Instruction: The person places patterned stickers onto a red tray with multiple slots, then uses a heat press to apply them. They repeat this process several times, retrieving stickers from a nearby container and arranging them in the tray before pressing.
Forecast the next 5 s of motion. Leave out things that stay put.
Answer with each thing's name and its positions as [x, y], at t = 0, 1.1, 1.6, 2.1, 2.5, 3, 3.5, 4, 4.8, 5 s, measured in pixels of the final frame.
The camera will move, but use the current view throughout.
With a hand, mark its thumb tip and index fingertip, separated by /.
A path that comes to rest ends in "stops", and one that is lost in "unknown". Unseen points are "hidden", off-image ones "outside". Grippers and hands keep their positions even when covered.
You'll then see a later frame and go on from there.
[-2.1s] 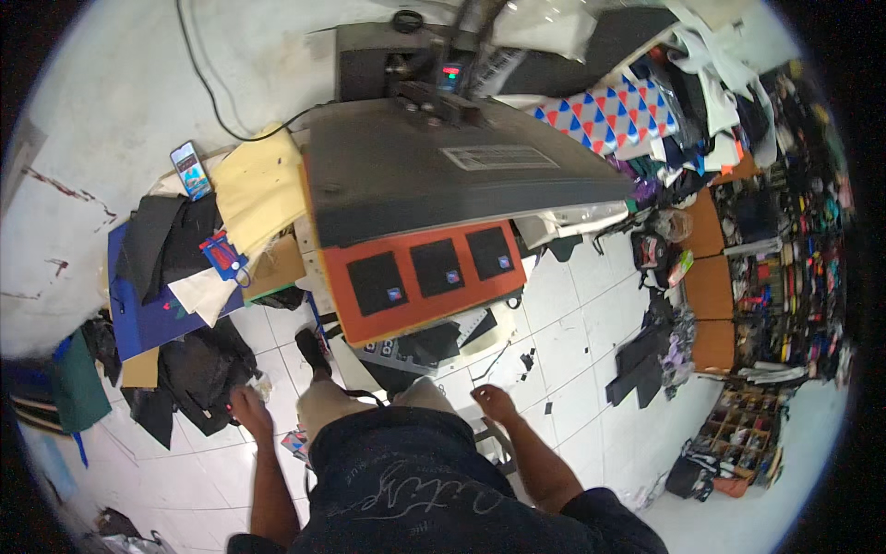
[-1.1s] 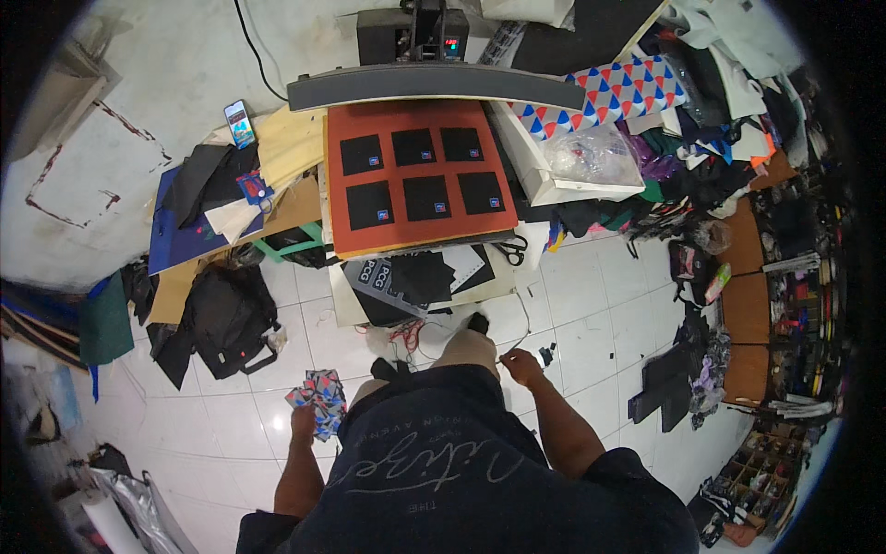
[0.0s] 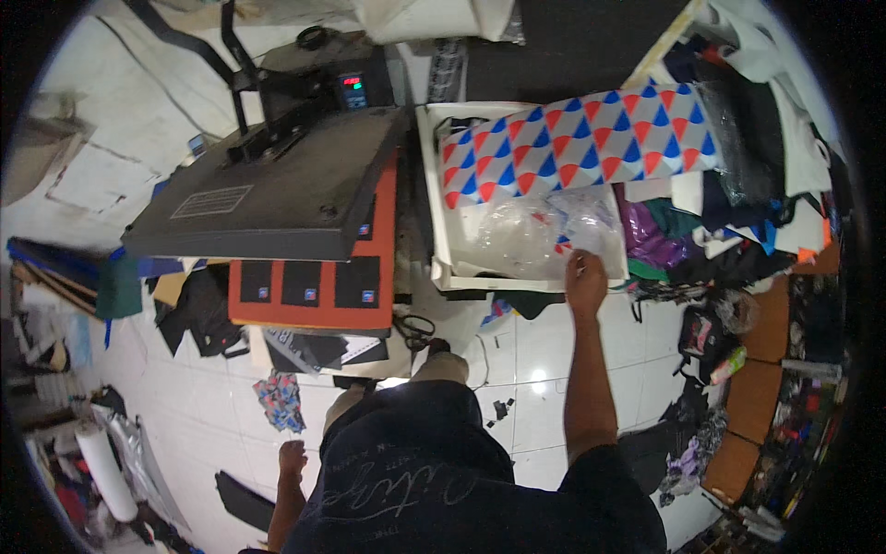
grey transfer sticker with red and blue pattern: hidden hidden [569, 232] [627, 249] [422, 330] [386, 340] [310, 361] [266, 298] [265, 276] [268, 275]
grey transfer sticker with red and blue pattern: hidden hidden hidden hidden hidden hidden hidden [228, 332] [254, 321] [256, 321]
left hand: [302, 444]/[303, 448] [311, 428]/[313, 428] [311, 430]/[311, 431] [331, 396]/[331, 394] [402, 359]/[410, 332] [380, 350]/[382, 338] [309, 361]/[311, 345] [235, 333]/[235, 325] [260, 329]/[255, 289] [262, 330]/[256, 288]
right hand: [573, 260]/[577, 258] [578, 231]/[586, 221] [575, 231]/[584, 224] [629, 254]/[634, 250] [433, 345]/[434, 330] [399, 364]/[409, 332] [325, 354]/[335, 333] [281, 308]/[290, 308] [296, 281]/[298, 268] [295, 286]/[294, 271]

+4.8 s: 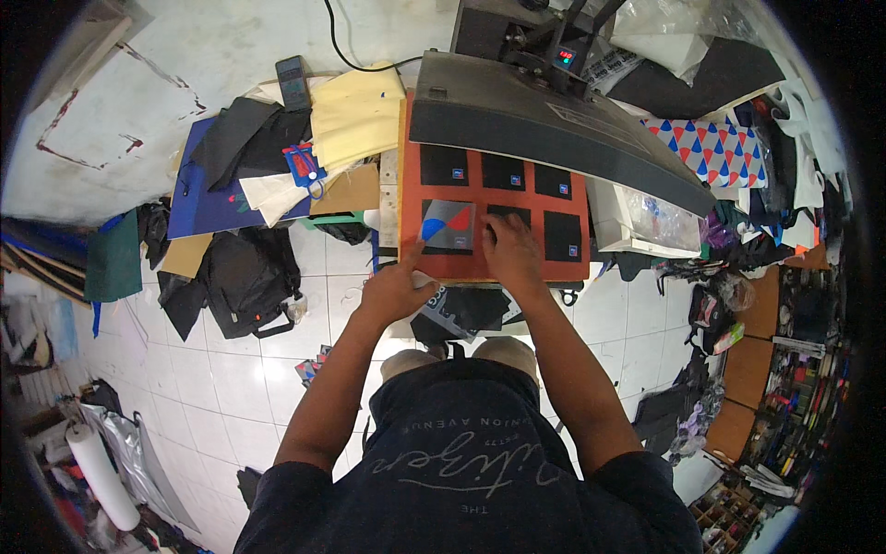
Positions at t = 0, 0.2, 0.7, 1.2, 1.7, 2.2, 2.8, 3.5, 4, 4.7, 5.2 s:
grey transfer sticker with red and blue pattern: [421, 280] [420, 281] [418, 281] [418, 280] [416, 280] [415, 280] [415, 279] [409, 281] [456, 323] [514, 219] [502, 222]
left hand: [434, 289]/[418, 241] [433, 290]/[418, 240] [430, 290]/[416, 242] [428, 288]/[416, 245] [428, 290]/[417, 242] [426, 289]/[414, 244] [424, 288]/[413, 244] [419, 291]/[409, 248] [456, 323]/[454, 301] [492, 309]/[482, 284] [501, 295]/[484, 266]
right hand: [488, 233]/[489, 219] [481, 239]/[478, 221] [478, 246]/[473, 228] [479, 244]/[475, 227] [480, 244]/[476, 229] [480, 244]/[476, 229] [481, 245]/[477, 229] [486, 246]/[485, 227] [474, 317]/[476, 300] [538, 215]/[540, 213] [525, 215]/[530, 211]

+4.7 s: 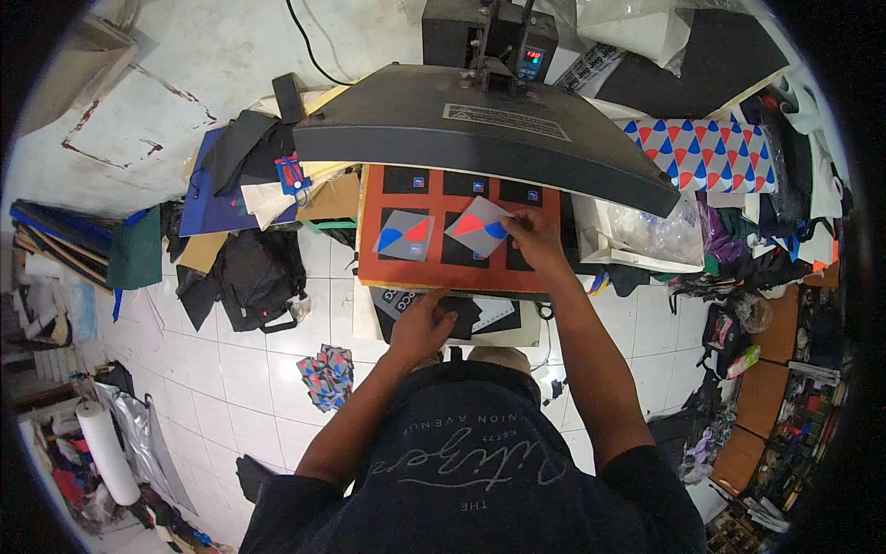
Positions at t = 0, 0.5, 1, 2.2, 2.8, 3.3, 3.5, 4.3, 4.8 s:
grey transfer sticker with red and blue pattern: [480, 227] [470, 230] [496, 262] [463, 237] stops
left hand: [451, 317]/[443, 291] [460, 303]/[446, 273] [488, 279]/[484, 272] [462, 300]/[448, 259] [463, 294]/[451, 257] [462, 295]/[452, 258] [460, 296]/[453, 260] [460, 301]/[455, 259] [456, 303]/[451, 261]
right hand: [504, 223]/[510, 221] [493, 223]/[501, 219] [493, 286]/[497, 283] [484, 225]/[490, 221] [504, 243]/[503, 233] stops

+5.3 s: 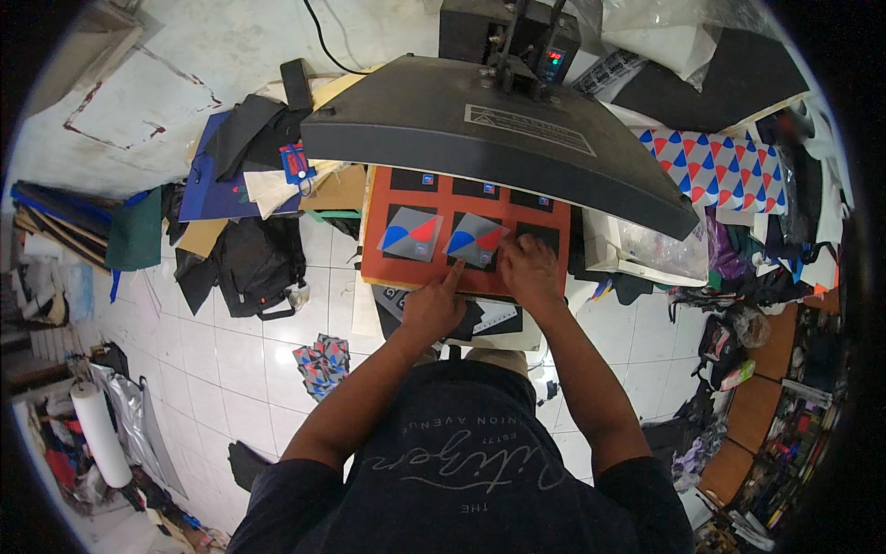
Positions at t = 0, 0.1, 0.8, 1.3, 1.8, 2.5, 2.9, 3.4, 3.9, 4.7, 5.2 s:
grey transfer sticker with red and blue pattern: hidden hidden hidden hidden hidden [657, 238] [675, 242] [686, 243] [600, 310] [538, 297] [539, 289]
grey transfer sticker with red and blue pattern: hidden hidden hidden hidden hidden hidden hidden hidden [579, 290] [482, 295] [511, 355]
left hand: [458, 302]/[457, 261] [459, 302]/[457, 261] [430, 344]/[427, 327] [362, 360]/[359, 356] [413, 390]/[409, 388] [403, 391]/[399, 389] [408, 375]/[401, 372] [456, 361]/[441, 347] [577, 324]/[569, 289] [480, 300]/[483, 293] [522, 328]/[519, 323]
right hand: [510, 258]/[507, 240] [508, 258]/[507, 242] [534, 272]/[535, 262] [681, 263]/[680, 260] [649, 247]/[659, 237] [660, 238]/[667, 229] [681, 235]/[685, 232] [686, 246]/[697, 240] [601, 305]/[604, 291] [570, 297]/[569, 289] [542, 315]/[532, 309]

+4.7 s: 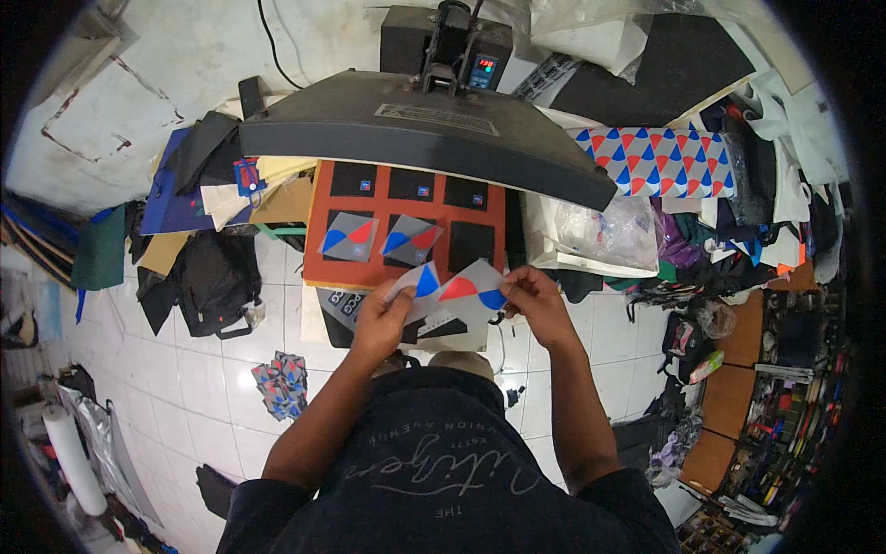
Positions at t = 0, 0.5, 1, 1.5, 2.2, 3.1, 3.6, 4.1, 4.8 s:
grey transfer sticker with red and blue pattern: [473, 291] [475, 285] [483, 291] [473, 247] stops
grey transfer sticker with red and blue pattern: [417, 291] [450, 350] [463, 342] [447, 324] [453, 320] stops
left hand: [414, 295]/[418, 290] [460, 323]/[458, 319] [468, 313]/[461, 315] [458, 321]/[435, 294] [466, 311]/[446, 267] [458, 306]/[443, 261] [458, 312]/[442, 268] stops
right hand: [505, 288]/[505, 282] [479, 308]/[470, 305] [489, 299]/[484, 298] [495, 245]/[496, 249] [485, 246]/[491, 245] [502, 260]/[496, 240] [502, 265]/[495, 242] stops

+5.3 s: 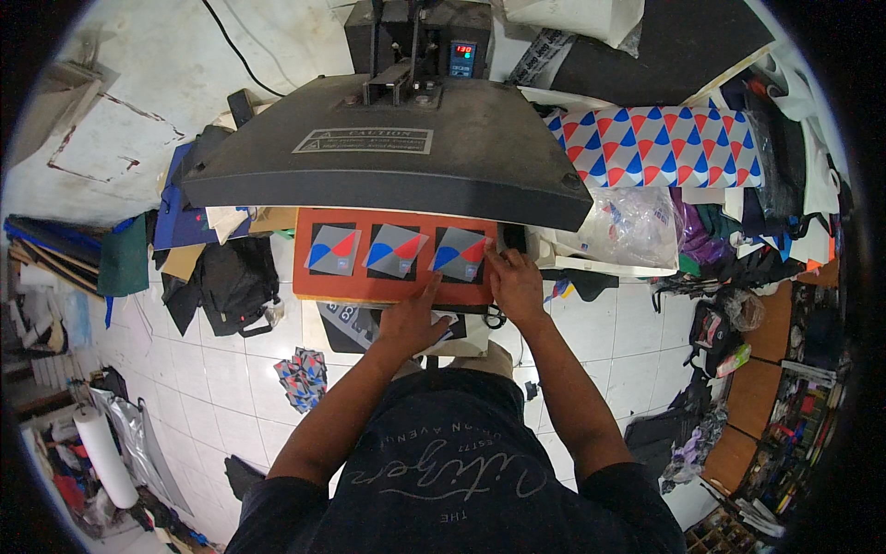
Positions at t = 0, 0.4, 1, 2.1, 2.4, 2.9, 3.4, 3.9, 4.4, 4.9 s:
grey transfer sticker with red and blue pattern: [444, 325] [444, 325] [444, 324] [414, 313] [411, 302] [362, 285] [342, 200] stops
left hand: [447, 324]/[433, 272] [447, 323]/[434, 273] [446, 323]/[434, 272] [412, 320]/[402, 299] [406, 307]/[398, 291] [355, 296]/[353, 290] [314, 251]/[305, 244] [308, 217]/[305, 202] [323, 219]/[326, 202] [319, 218]/[323, 201]
right hand: [495, 275]/[490, 243] [498, 276]/[492, 247] [498, 276]/[493, 244] [477, 292]/[478, 278] [440, 294]/[438, 283] [396, 293]/[401, 285] [368, 182]/[374, 178] [374, 162]/[383, 154] [355, 180]/[366, 170] [358, 182]/[368, 178]

